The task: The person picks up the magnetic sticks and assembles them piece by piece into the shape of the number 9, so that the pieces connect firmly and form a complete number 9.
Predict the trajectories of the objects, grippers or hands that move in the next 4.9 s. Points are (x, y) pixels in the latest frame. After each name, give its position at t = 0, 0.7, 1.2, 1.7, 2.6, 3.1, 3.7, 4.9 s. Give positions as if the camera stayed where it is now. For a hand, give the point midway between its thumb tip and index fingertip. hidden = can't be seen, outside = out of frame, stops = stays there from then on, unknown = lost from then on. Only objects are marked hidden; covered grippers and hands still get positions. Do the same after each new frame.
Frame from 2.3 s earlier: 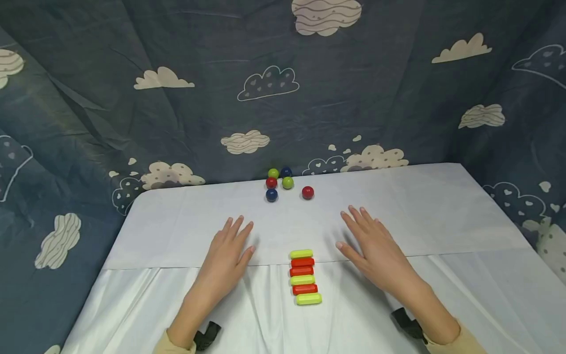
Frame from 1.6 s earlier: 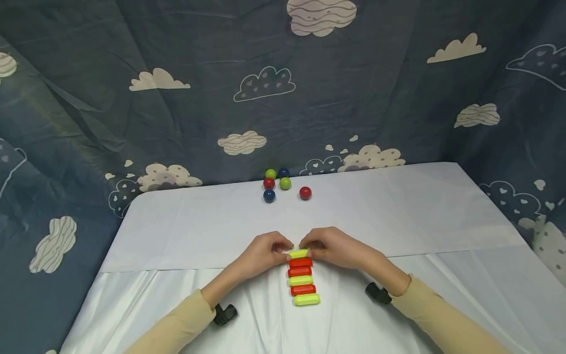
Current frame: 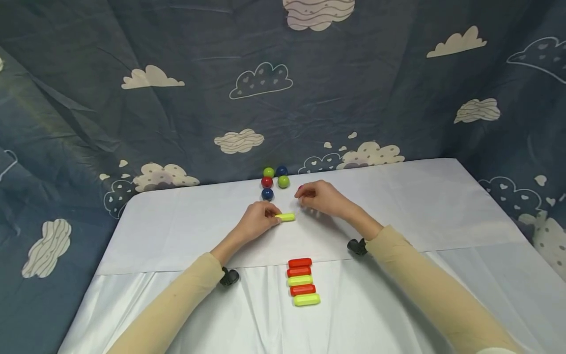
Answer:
red magnetic ball: (302, 188) (306, 195) (300, 213) stops
blue magnetic ball: (267, 194) (267, 194) (267, 194) (267, 194) (265, 197) (267, 211) (268, 215) (268, 215)
left hand: (289, 217) (289, 217) (288, 216) (288, 215) (276, 195) (276, 210) (278, 216) (291, 230)
right hand: (306, 199) (311, 196) (305, 214) stops

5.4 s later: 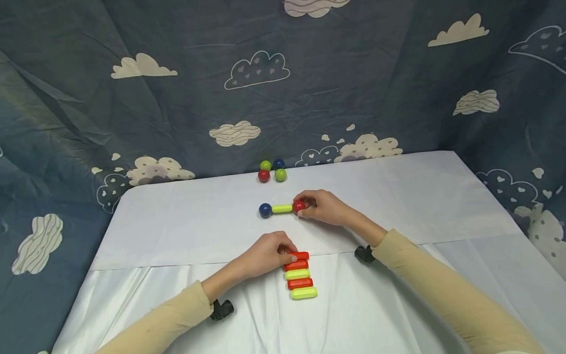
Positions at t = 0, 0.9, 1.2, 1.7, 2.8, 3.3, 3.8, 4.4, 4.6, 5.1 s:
red magnetic stick: (297, 256) (265, 228) stops
red magnetic ball: (264, 176) (264, 176) (264, 176) (264, 176) (264, 176) (263, 176) (263, 179) (259, 233) (263, 247) (266, 245)
left hand: (305, 255) (275, 226) (273, 228) (275, 225) (265, 196) (272, 175) (272, 178) (269, 231) (273, 246) (275, 244)

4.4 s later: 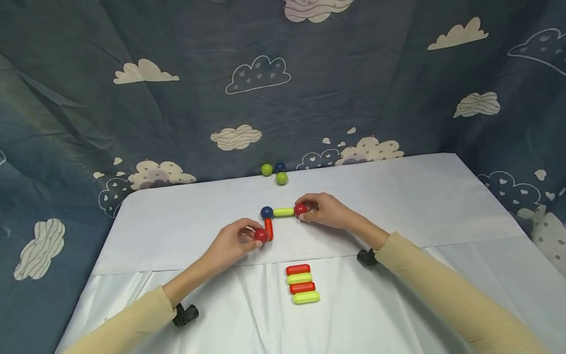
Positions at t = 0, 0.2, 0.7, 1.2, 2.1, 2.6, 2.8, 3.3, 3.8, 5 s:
red magnetic ball: (261, 236) (265, 251) (268, 249) (268, 247) (268, 247) (268, 244) (268, 244) (267, 244) hidden (267, 244)
red magnetic stick: (298, 269) (298, 269) (298, 269) (298, 269) (298, 269) (298, 269) (298, 269) (298, 269) (297, 268) (285, 242)
left hand: (271, 234) (274, 249) (277, 248) (276, 247) stops
right hand: (306, 211) (305, 211) (306, 208) (282, 225) (278, 231) (277, 229) (278, 227) (300, 257) (304, 266) (294, 241)

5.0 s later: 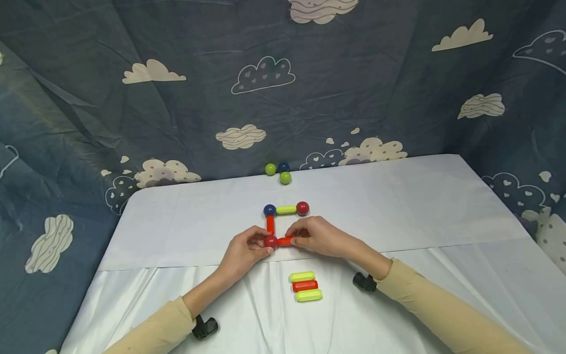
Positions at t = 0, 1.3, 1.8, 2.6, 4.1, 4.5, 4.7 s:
yellow magnetic stick: (302, 276) (299, 267) (308, 229) (305, 223) stops
right hand: (297, 240) (306, 268) (316, 231) (313, 223) stops

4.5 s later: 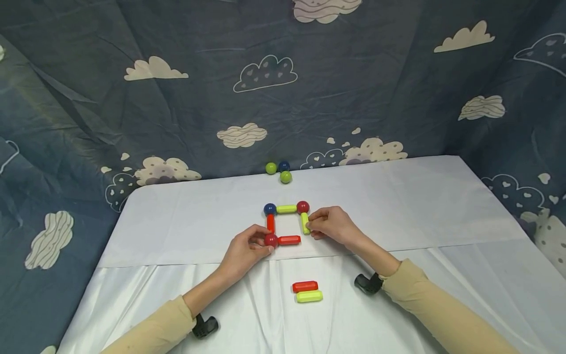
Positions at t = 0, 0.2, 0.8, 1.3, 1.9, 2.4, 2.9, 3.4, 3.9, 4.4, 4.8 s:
green magnetic ball: (286, 177) (286, 177) (286, 177) (286, 179) (291, 178) (308, 228) (308, 239) stops
right hand: (316, 223) (316, 223) (305, 183) (293, 179) (299, 179) (313, 230) (315, 241) stops

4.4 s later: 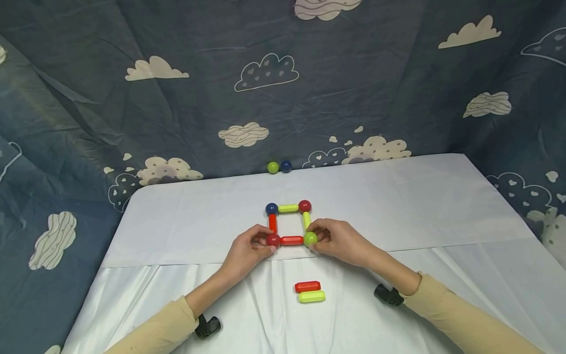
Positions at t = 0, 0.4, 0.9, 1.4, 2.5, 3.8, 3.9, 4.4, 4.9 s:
left hand: (283, 240) (283, 240) (283, 240) (283, 239) (305, 241) stops
right hand: (317, 241) (318, 241) (319, 219) (315, 221) (315, 221) (318, 218) (320, 218) (318, 281) (316, 278)

